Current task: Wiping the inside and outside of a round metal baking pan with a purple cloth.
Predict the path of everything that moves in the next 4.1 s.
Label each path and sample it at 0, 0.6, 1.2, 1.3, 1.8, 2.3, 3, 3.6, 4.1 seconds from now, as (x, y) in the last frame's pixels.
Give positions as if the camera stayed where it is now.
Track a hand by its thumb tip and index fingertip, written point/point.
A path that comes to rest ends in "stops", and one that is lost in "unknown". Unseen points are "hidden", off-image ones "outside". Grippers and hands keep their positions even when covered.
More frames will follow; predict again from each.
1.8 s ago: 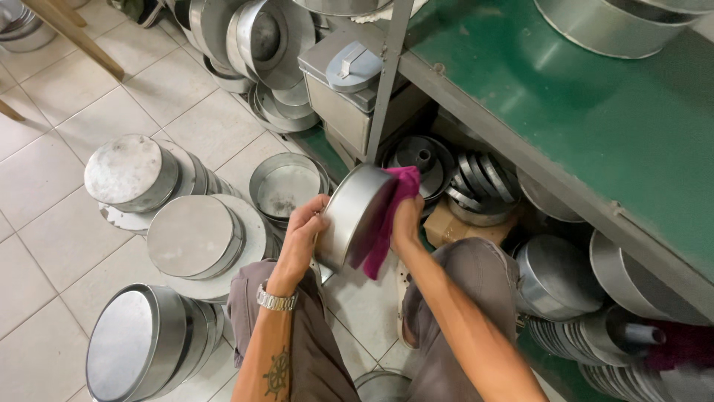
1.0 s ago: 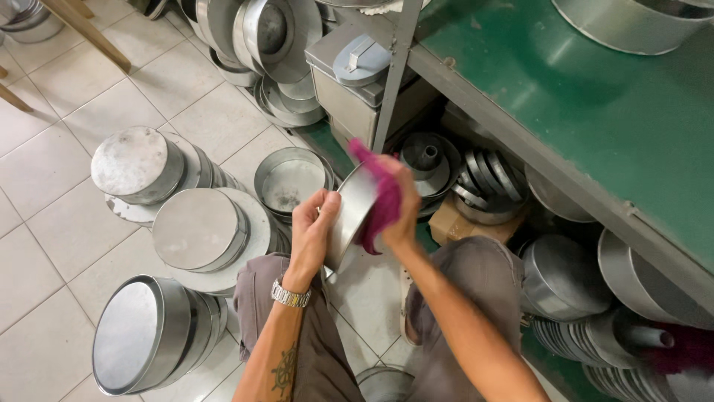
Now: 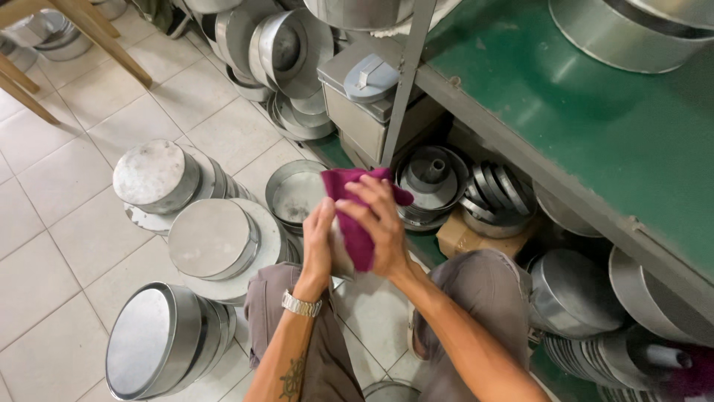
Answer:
round metal baking pan: (348, 229) (355, 237) (363, 223) (348, 207) (353, 240) (355, 249) (377, 215) (375, 213) (377, 205)
purple cloth: (357, 210) (382, 215) (390, 196) (378, 200) (382, 213) (418, 250) (383, 233) (396, 222) (387, 231)
left hand: (333, 209)/(348, 207) (334, 220)/(347, 226) (336, 212)/(346, 224) (323, 207)/(331, 210) (337, 219)/(345, 223) (297, 191)/(306, 192) (375, 229)/(358, 187) (381, 240)/(356, 189) (381, 235)/(351, 196)
right hand: (346, 227)/(338, 209) (375, 229)/(373, 196) (393, 211)/(397, 169) (360, 244)/(359, 200) (385, 203)/(376, 176) (398, 203)/(400, 216) (390, 210)/(385, 217) (399, 203)/(390, 208) (401, 208)/(389, 212)

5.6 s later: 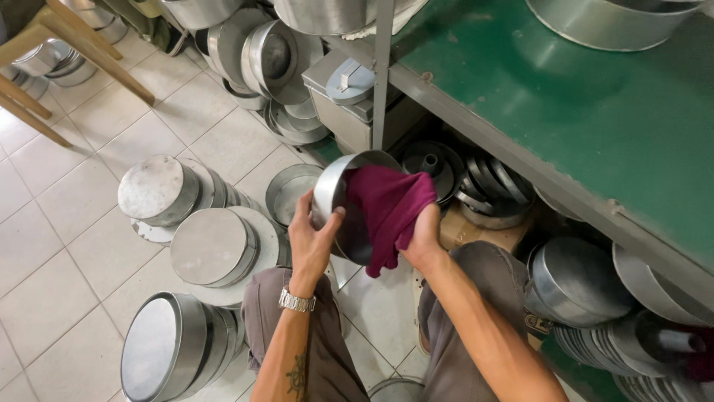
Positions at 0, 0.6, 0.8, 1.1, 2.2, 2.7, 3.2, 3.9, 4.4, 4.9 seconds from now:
purple cloth: (389, 212) (378, 215) (399, 216) (372, 226) (380, 223) (386, 208) (401, 208) (397, 214) (392, 214) (376, 221)
left hand: (345, 215)/(321, 194) (354, 221)/(322, 195) (373, 246)/(347, 205) (369, 241)/(342, 194) (371, 232)/(342, 197) (367, 238)/(335, 198) (373, 250)/(344, 203) (367, 248)/(343, 203) (372, 235)/(343, 200) (363, 216)/(329, 189)
right hand: (414, 183)/(393, 185) (384, 201)/(366, 192) (413, 179)/(399, 190) (356, 229)/(362, 235) (375, 202)/(361, 202) (401, 202)/(386, 197) (420, 181)/(395, 187) (402, 188)/(384, 196) (391, 197)/(380, 203) (382, 213)/(376, 215)

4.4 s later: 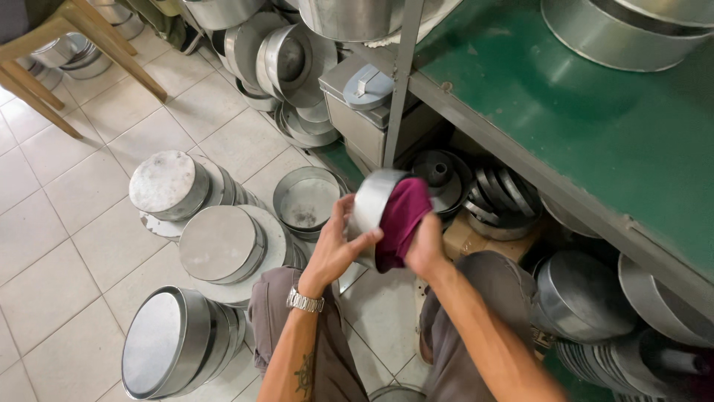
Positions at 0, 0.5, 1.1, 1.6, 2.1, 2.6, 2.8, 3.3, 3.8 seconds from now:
round metal baking pan: (380, 217) (373, 202) (380, 214) (389, 217) (384, 230) (352, 212) (361, 207) (341, 205) (340, 210)
purple cloth: (403, 219) (386, 226) (415, 218) (410, 216) (367, 230) (356, 263) (372, 241) (363, 252) (370, 252)
left hand: (384, 238)/(356, 202) (377, 219)/(343, 191) (387, 255)/(363, 208) (380, 244)/(360, 208) (355, 213)/(344, 190) (332, 208)/(306, 183) (333, 206)/(314, 183) (304, 201)/(287, 185) (303, 198)/(290, 187)
right hand: (402, 202)/(390, 207) (392, 218)/(386, 220) (398, 214)/(397, 212) (394, 223)/(397, 218) (367, 258)/(344, 220) (369, 275)/(356, 271) (369, 264)/(350, 253) (372, 278)/(351, 265) (380, 274)/(358, 269)

